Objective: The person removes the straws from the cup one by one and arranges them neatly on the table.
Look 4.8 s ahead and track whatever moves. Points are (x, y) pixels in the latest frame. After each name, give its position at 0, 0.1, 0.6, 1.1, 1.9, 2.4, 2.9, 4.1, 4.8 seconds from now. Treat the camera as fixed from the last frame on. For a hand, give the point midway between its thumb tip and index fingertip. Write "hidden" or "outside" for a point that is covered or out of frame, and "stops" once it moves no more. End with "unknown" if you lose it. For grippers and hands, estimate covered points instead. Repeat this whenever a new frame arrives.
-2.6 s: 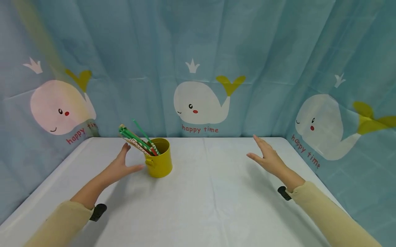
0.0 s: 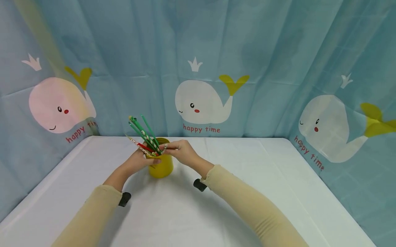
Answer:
green and white striped straw: (163, 150) (166, 148) (174, 142) (187, 136) (197, 147) (195, 152) (196, 154) (197, 160) (197, 156)
right hand: (156, 151) (158, 148) (170, 138) (191, 123) (191, 133) (188, 140) (190, 145) (192, 159) (191, 155)

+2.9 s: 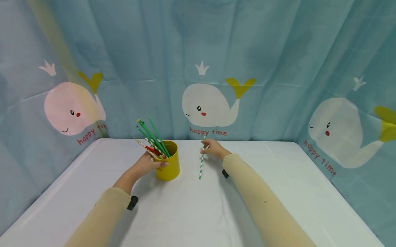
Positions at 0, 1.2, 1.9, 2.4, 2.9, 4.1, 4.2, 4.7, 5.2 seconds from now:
red straw: hidden hidden hidden hidden hidden hidden hidden (155, 154) (164, 157)
right hand: (197, 148) (198, 162) (198, 158) (198, 157) unknown

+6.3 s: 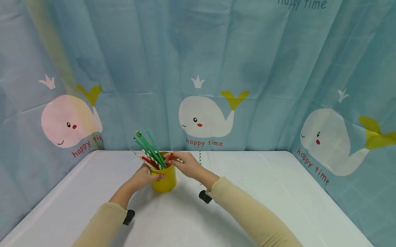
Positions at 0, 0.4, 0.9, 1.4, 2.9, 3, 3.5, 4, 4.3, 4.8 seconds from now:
red straw: (169, 160) (174, 156) (184, 152) (206, 149) (213, 165) (213, 166) (209, 166) stops
right hand: (162, 162) (167, 154) (181, 145) (201, 133) (206, 158) (206, 159) (202, 160) (202, 163) (206, 169) (203, 169)

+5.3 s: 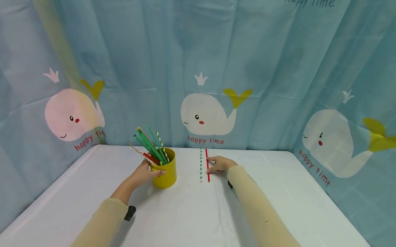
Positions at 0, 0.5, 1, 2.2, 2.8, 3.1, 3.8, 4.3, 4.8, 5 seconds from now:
right hand: (202, 166) (202, 165) (203, 165) (202, 165) (202, 164) (203, 163) (193, 155) (169, 160) (156, 163) (154, 163)

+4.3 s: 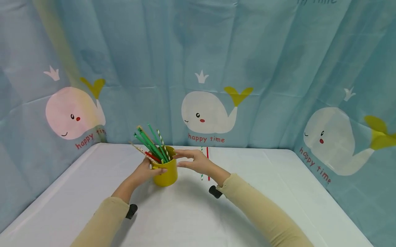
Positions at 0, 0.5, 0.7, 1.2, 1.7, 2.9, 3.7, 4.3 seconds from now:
lime green straw: hidden hidden hidden (164, 160) (173, 155) (208, 132) (221, 147) (226, 150)
right hand: (170, 159) (157, 162) (154, 162) (157, 159) (166, 155) (203, 127) (216, 138) (220, 141)

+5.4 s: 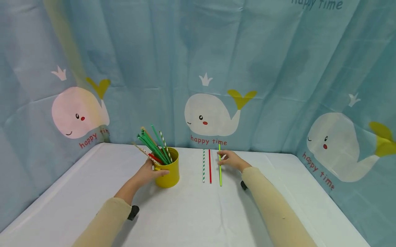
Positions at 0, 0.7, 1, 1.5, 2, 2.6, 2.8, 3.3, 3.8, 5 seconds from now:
right hand: (213, 159) (215, 166) (213, 168) (212, 165) (212, 165) (212, 165) (212, 164) (214, 159) (202, 149) (160, 142)

